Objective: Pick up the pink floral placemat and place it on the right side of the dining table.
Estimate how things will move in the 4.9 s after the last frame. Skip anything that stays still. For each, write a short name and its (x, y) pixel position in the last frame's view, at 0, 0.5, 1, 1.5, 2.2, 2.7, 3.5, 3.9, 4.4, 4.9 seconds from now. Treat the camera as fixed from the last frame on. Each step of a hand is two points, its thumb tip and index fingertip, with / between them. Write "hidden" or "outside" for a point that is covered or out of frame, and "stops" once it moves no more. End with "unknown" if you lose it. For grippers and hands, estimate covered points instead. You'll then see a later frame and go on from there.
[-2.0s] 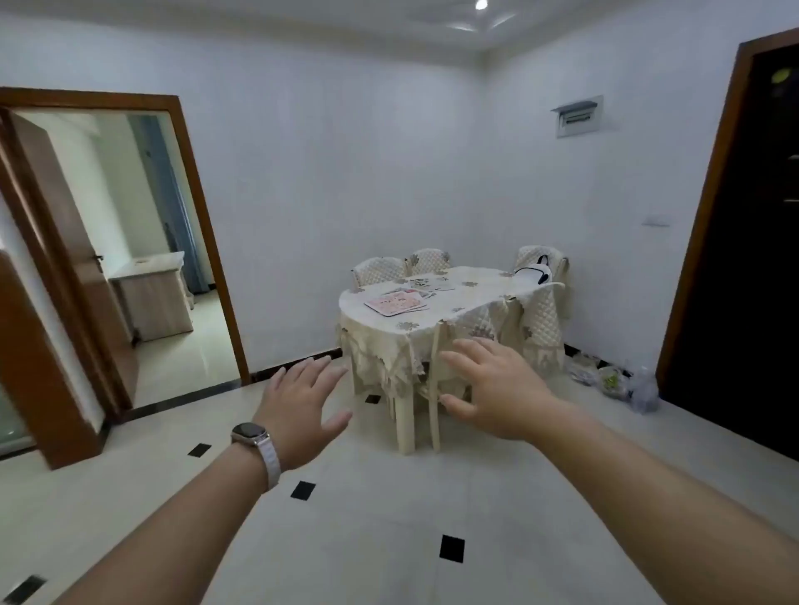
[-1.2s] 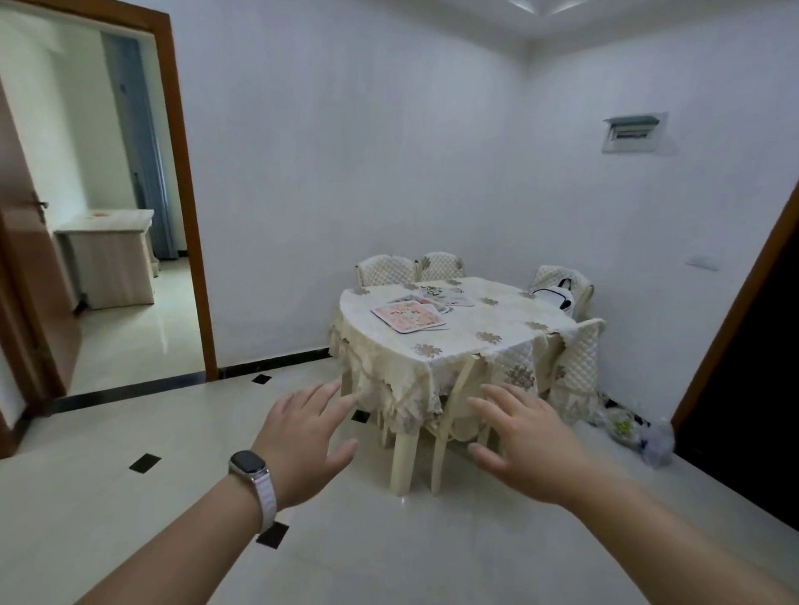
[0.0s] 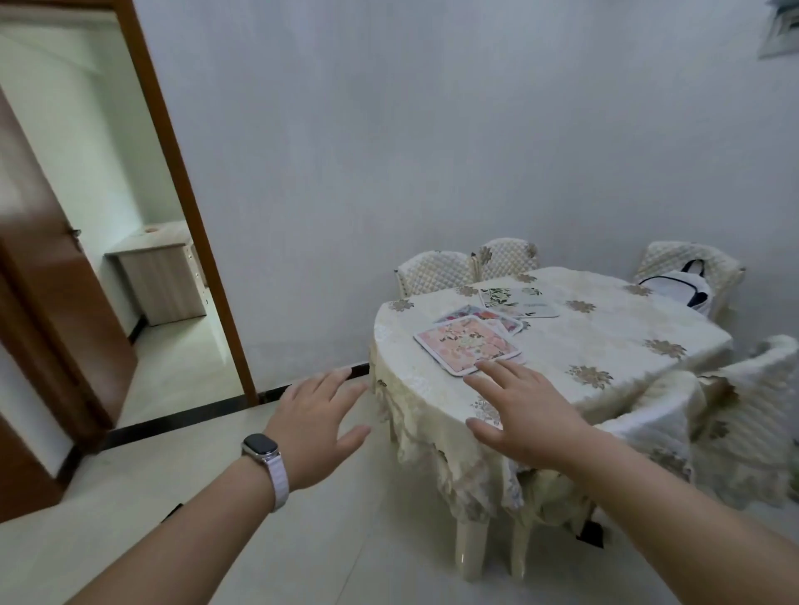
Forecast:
pink floral placemat: (466, 344) (466, 344) (466, 344) (466, 344) (466, 343) (467, 349) (449, 343) (442, 337) (444, 337) (483, 346)
left hand: (370, 422)/(368, 379) (344, 349)/(345, 333) (358, 317)/(363, 306) (400, 309)/(403, 305) (422, 329)/(421, 329) (427, 323)/(429, 322) (413, 330)/(418, 326) (405, 331)/(410, 325) (407, 325)/(411, 322) (446, 321)/(449, 320)
right hand: (466, 415)/(462, 369) (401, 343)/(407, 324) (396, 317)/(403, 303) (433, 312)/(439, 304) (471, 347)/(481, 349) (478, 347)/(492, 352) (438, 351)/(440, 350) (442, 341)/(446, 345) (461, 340)/(465, 339) (472, 359)/(476, 355)

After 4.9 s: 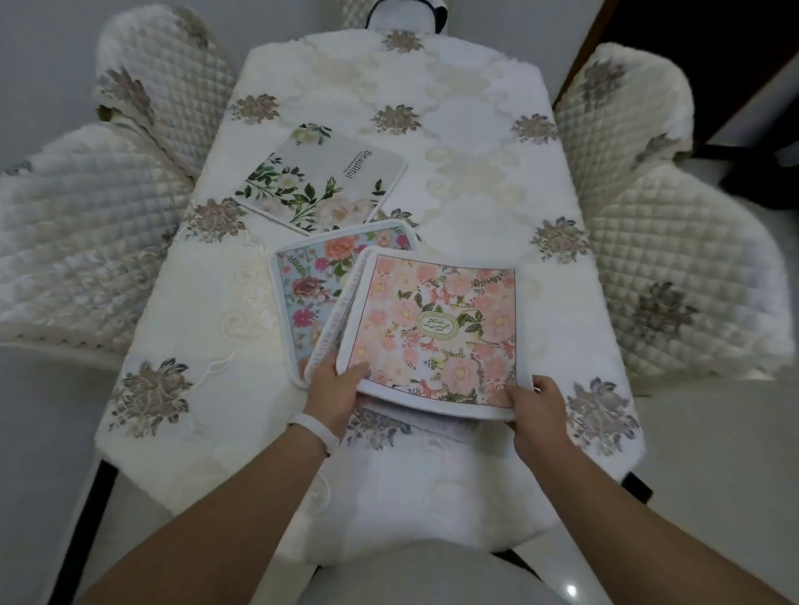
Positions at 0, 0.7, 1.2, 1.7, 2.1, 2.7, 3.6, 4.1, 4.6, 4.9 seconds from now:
pink floral placemat: (437, 326) (404, 355) (419, 375) (563, 392) outside outside outside outside outside outside
left hand: (368, 364)/(369, 354) (344, 414)/(347, 373) (339, 405)/(347, 375) (473, 408)/(483, 382) (699, 461)/(706, 438) outside outside outside outside (778, 56)/(773, 47)
right hand: (507, 389)/(513, 379) (498, 386)/(503, 372) (508, 403)/(507, 391) (657, 447)/(663, 432) outside outside outside outside outside outside

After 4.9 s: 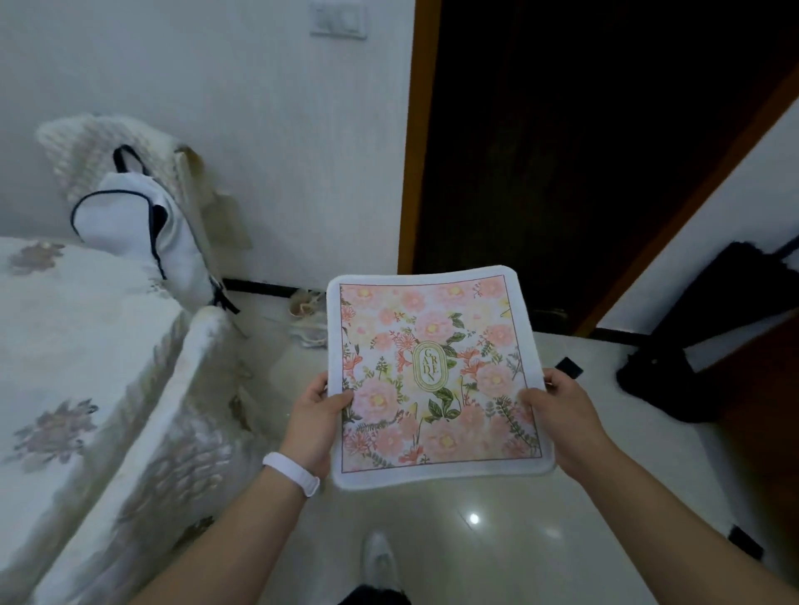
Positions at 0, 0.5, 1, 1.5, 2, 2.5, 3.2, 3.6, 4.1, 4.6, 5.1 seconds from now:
pink floral placemat: (429, 368) (344, 264) (311, 205) (214, 178) (99, 174) (25, 226) outside (4, 284) (15, 303) (5, 287) (2, 288)
left hand: (349, 396)/(353, 376) (278, 302)/(278, 286) (260, 233)/(259, 226) (171, 204)/(170, 195) (69, 213)/(62, 207) (15, 255)/(4, 257) (25, 264)/(8, 268) (52, 268)/(44, 274) (68, 273)/(52, 287) (99, 250)/(85, 283) (97, 254)/(77, 281)
right hand: (523, 393)/(520, 381) (422, 271)/(418, 260) (374, 198)/(369, 190) (272, 157)/(267, 151) (150, 138)/(139, 130) (62, 172)/(53, 171) outside outside outside (25, 224)/outside (17, 226)/outside

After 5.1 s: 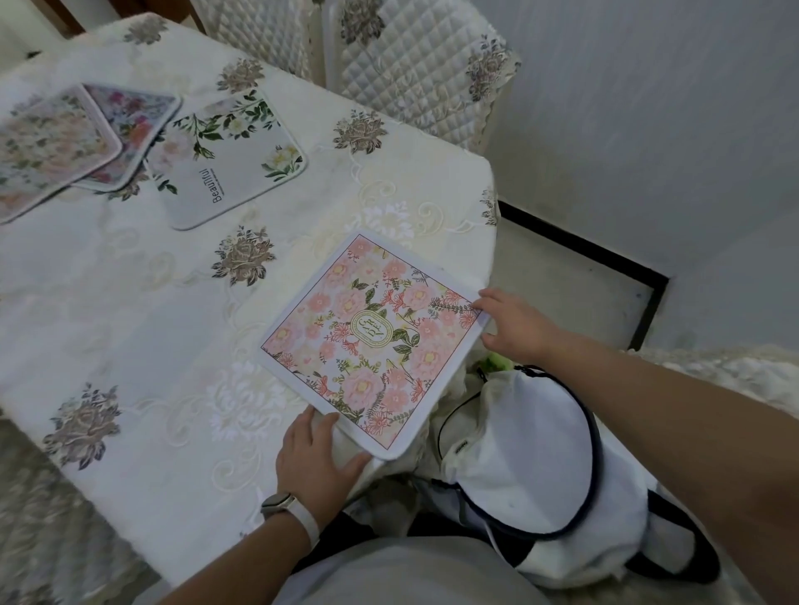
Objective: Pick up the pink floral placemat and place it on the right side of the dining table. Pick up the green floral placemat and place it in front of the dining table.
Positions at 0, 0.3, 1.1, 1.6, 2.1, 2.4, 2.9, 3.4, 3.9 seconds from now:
pink floral placemat: (373, 328) (372, 327) (388, 307) stops
left hand: (366, 460)/(335, 424) (367, 455)/(336, 422) (182, 463)/(163, 442) outside outside outside outside outside outside
right hand: (486, 335)/(474, 302) (486, 333)/(474, 300) (304, 339)/(298, 311) outside outside outside outside outside outside

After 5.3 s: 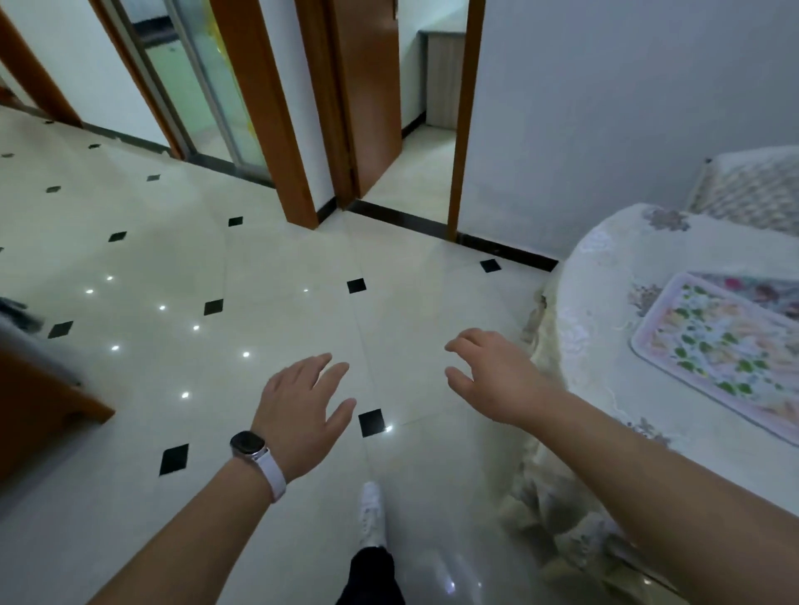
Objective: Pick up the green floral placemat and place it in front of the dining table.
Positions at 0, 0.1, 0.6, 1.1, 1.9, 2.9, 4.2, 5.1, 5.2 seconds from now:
green-leaf floral placemat with pink lettered border: (737, 352) (737, 352) (737, 352) (737, 352) (737, 352) (727, 342) (742, 346) (675, 604) outside
left hand: (347, 401)/(339, 372) (352, 356)/(348, 336) (430, 250)/(435, 242) (531, 223)/(536, 220) (680, 249)/(687, 255) (736, 286)/(739, 288) (742, 287)/(755, 293) (720, 473)/(731, 489) (730, 516)/(742, 533)
right hand: (449, 367)/(448, 344) (445, 336)/(447, 318) (509, 242)/(518, 237) (578, 232)/(585, 231) (717, 302)/(727, 313) (724, 357)/(726, 396) (699, 342)/(724, 348) outside outside

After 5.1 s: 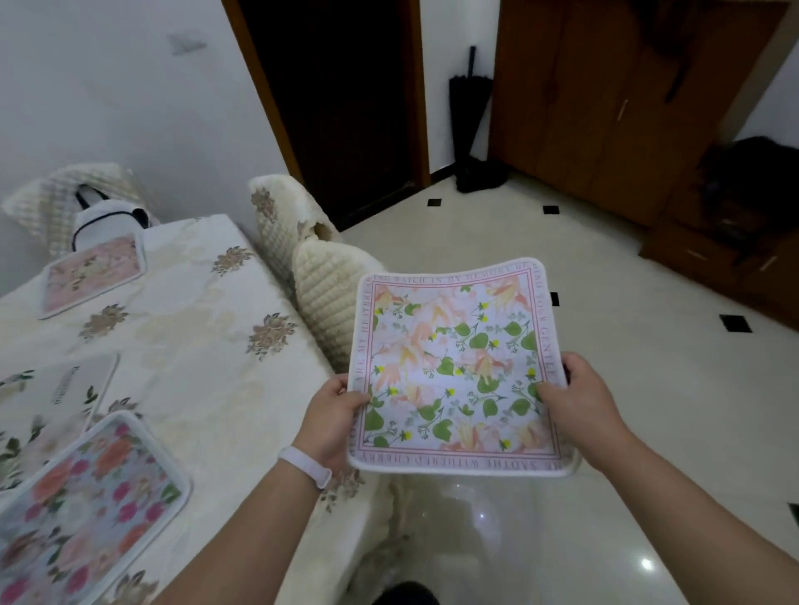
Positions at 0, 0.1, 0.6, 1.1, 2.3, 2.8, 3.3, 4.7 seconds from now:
green-leaf floral placemat with pink lettered border: (454, 365) (474, 351) (521, 254) (520, 173) (391, 130) (303, 124) (236, 151) (212, 246)
left hand: (367, 398)/(368, 389) (388, 378)/(389, 370) (456, 269)/(456, 264) (465, 187)/(466, 182) (370, 152)/(365, 151) (286, 144)/(282, 143) (238, 166)/(232, 169) (235, 259)/(231, 262)
right hand: (541, 385)/(537, 366) (559, 371)/(556, 352) (590, 265)/(588, 248) (578, 175)/(575, 162) (425, 116)/(421, 110) (331, 109)/(325, 104) (252, 136)/(245, 132) (210, 221)/(204, 223)

